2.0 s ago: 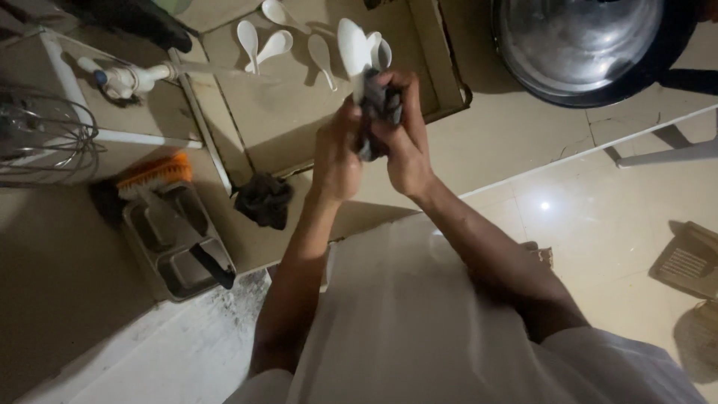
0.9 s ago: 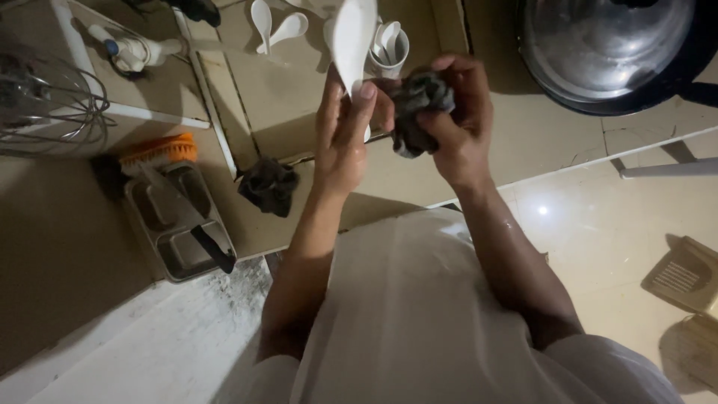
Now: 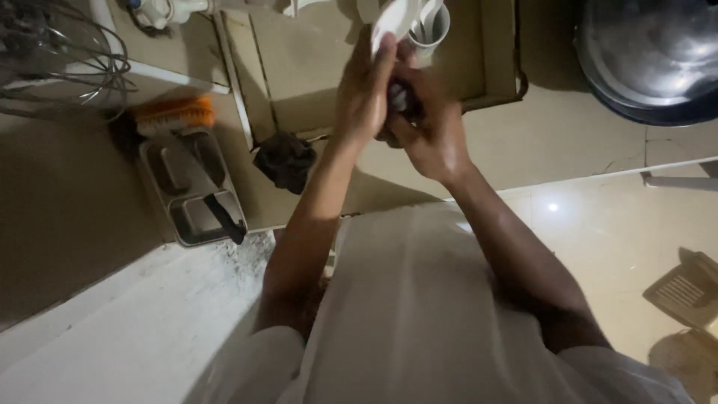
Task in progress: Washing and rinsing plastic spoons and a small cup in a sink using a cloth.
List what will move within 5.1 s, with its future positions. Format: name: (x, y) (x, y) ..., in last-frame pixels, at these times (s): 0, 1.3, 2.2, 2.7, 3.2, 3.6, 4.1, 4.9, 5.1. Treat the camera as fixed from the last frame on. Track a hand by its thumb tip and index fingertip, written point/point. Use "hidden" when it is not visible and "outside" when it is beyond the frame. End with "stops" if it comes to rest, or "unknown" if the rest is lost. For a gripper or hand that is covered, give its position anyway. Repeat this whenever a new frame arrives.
gray cloth: (401, 107) (461, 84) (458, 88) (458, 88) (460, 96) (462, 91) (461, 85) (454, 84) (407, 101)
white plastic soup spoon: (392, 25) (301, 35) (325, 24) (320, 18) (317, 12) (328, 27) (329, 31) (291, 31) (293, 77)
white plastic soup spoon: (301, 3) (301, 3) (301, 3) (301, 3) (302, 5) (303, 7) (304, 9) (335, 73) (335, 73)
white plastic soup spoon: outside outside outside outside (294, 2) (293, 8) (295, 4) outside outside
left hand: (381, 43)/(395, 24) (285, 41)/(281, 37) outside/(310, 1) (418, 20)/(412, 18) (316, 18)/outside (310, 40)/(307, 36) (316, 49)/(318, 60) (299, 56)/(304, 57) (305, 96)/(309, 97)
right hand: (402, 115)/(395, 74) (456, 93)/(466, 77) (457, 98)/(466, 78) (454, 94)/(462, 83) (457, 107)/(465, 93) (459, 102)/(467, 84) (458, 91)/(466, 77) (447, 86)/(456, 71) (414, 85)/(406, 76)

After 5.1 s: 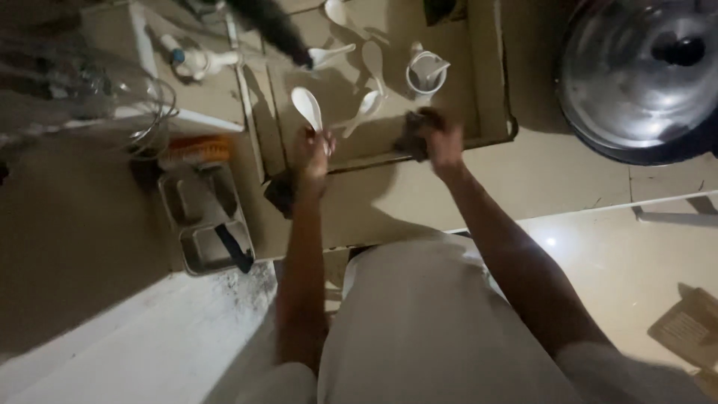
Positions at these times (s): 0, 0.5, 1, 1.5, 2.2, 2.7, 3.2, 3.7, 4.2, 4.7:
gray cloth: (413, 135) (311, 86) (368, 123) (400, 128) (341, 101) (323, 93) (305, 80) (298, 77) (390, 117) (424, 127)
white plastic soup spoon: (309, 111) (285, 166) (289, 167) (303, 172) (293, 170) (284, 169) (305, 167) (298, 172) (331, 152) (369, 146)
left hand: (319, 128)/(322, 129) (286, 172)/(306, 170) (287, 177)/(311, 171) (288, 181)/(312, 176) (292, 180)/(314, 177) (284, 179)/(310, 190) (299, 181)/(327, 188) (295, 187)/(323, 194) (327, 164)/(347, 183) (365, 158)/(382, 171)
right hand: (420, 120)/(413, 113) (306, 69)/(300, 71) (364, 109)/(363, 115) (392, 119)/(396, 121) (350, 84)/(341, 83) (310, 62)/(317, 81) (293, 70)/(296, 72) (288, 61)/(292, 65) (381, 97)/(385, 104) (408, 111)/(408, 112)

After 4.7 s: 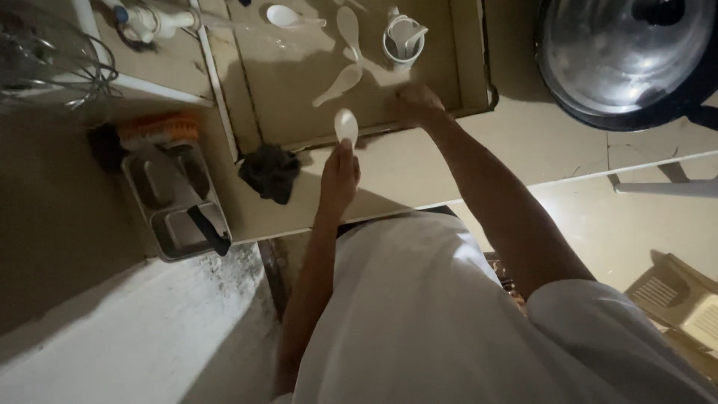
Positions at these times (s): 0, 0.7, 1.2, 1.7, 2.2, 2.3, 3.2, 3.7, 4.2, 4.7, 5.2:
gray cloth: (404, 103) (389, 54) (372, 37) (377, 33) (421, 45) (421, 47) (428, 123) (421, 135) (397, 79) (415, 107) (438, 127)
white plastic soup spoon: (347, 128) (372, 52) (365, 46) (356, 39) (382, 61) (387, 56) (406, 92) (402, 127) (378, 101) (349, 117) (350, 109)
left hand: (344, 142)/(362, 154) (369, 83)/(376, 93) (374, 79)/(369, 71) (355, 69)/(365, 61) (360, 61)/(387, 114) (363, 59)/(384, 115) (388, 111)/(397, 91) (390, 56)/(398, 88) (339, 60)/(364, 98) (267, 13)/(312, 88) (268, 49)/(278, 52)
right hand: (385, 87)/(386, 88) (397, 15)/(378, 30) (360, 46)/(362, 7) outside/(363, 4) (402, 68)/(405, 50) (407, 76)/(408, 55) (390, 134)/(385, 117) (399, 164)/(389, 144) (405, 108)/(424, 40) (394, 135)/(415, 105) (417, 160)/(433, 111)

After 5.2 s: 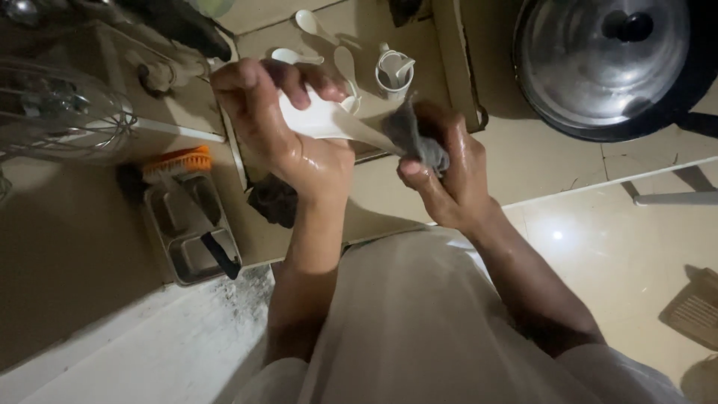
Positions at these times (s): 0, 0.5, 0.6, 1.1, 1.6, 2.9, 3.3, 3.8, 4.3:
gray cloth: (415, 137) (368, 139) (373, 159) (386, 119) (379, 112) (456, 143) (467, 135) stops
white plastic soup spoon: (328, 120) (320, 116) (330, 121) (356, 93) (338, 68) (275, 85) (280, 108) (261, 114) hidden
left hand: (254, 73)/(265, 76) (292, 64)/(280, 72) (282, 58)/(270, 64) (342, 56)/(344, 66) (305, 57)/(337, 38) (273, 83)/(264, 74) (269, 113)/(272, 106) (243, 114)/(245, 110) (266, 78)/(266, 85)
right hand: (396, 166)/(408, 122) (376, 150)/(379, 133) (378, 165)/(380, 149) (393, 121)/(397, 113) (372, 106)/(379, 118) (447, 150)/(456, 130) (299, 60)/(292, 74) (239, 70)/(230, 70) (270, 94)/(273, 83)

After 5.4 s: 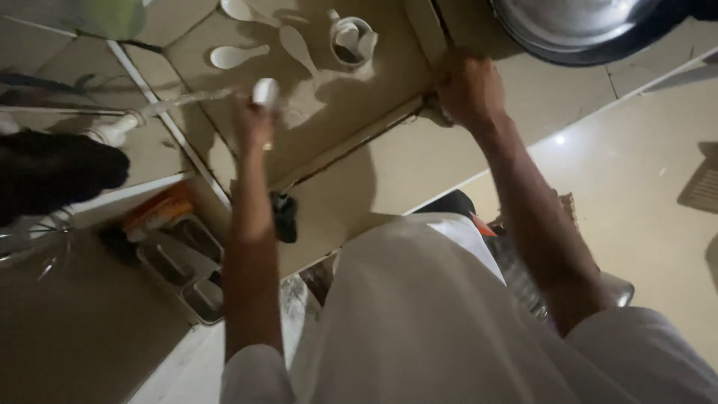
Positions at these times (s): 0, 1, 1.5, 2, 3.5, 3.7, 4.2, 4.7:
gray cloth: (441, 103) (460, 84) (508, 78) (472, 77) (327, 46) (334, 133) (462, 129) (429, 112)
white plastic soup spoon: (265, 99) (303, 137) (301, 144) (300, 165) hidden hidden hidden (213, 137)
left hand: (264, 104)/(254, 93) (287, 104)/(294, 111) (296, 93)/(305, 92) (293, 79)/(330, 69) (247, 22)/outside outside outside (280, 13)/outside
right hand: (439, 66)/(439, 67) (474, 65)/(472, 41) (602, 35)/(566, 12) (455, 79)/(470, 43) (339, 95)/(304, 29) (358, 168)/(323, 104) (496, 61)/outside (529, 1)/outside

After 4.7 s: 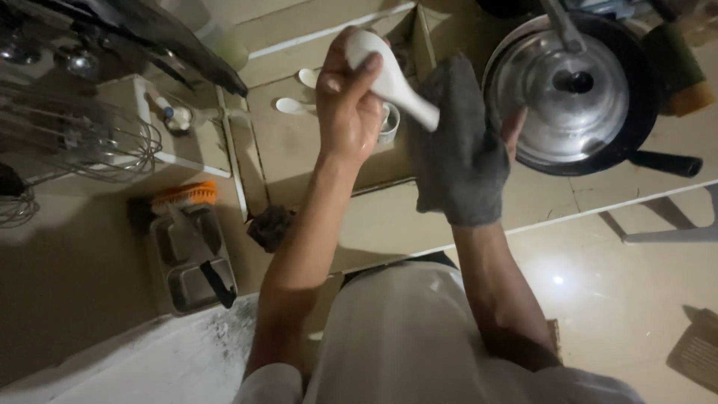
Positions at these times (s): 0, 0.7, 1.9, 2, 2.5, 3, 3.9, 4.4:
gray cloth: (458, 146) (385, 114) (417, 107) (444, 90) (393, 233) (450, 199) (451, 150) (392, 177)
white plastic soup spoon: (384, 72) hidden (431, 92) (442, 119) (519, 97) (448, 86) (445, 97) (328, 119)
left hand: (375, 68)/(369, 35) (352, 157)/(375, 124) (411, 169)/(428, 119) (431, 193)/(434, 133) (473, 143)/(491, 102) (441, 95)/(470, 120) (446, 124)/(450, 105) (340, 122)/(340, 112)
right hand: (531, 103)/(468, 69) (369, 174)/(372, 78) (425, 147)/(400, 114) (465, 124)/(425, 90) (421, 199)/(383, 183) (522, 199)/(442, 167) (426, 195)/(451, 140) (414, 178)/(411, 169)

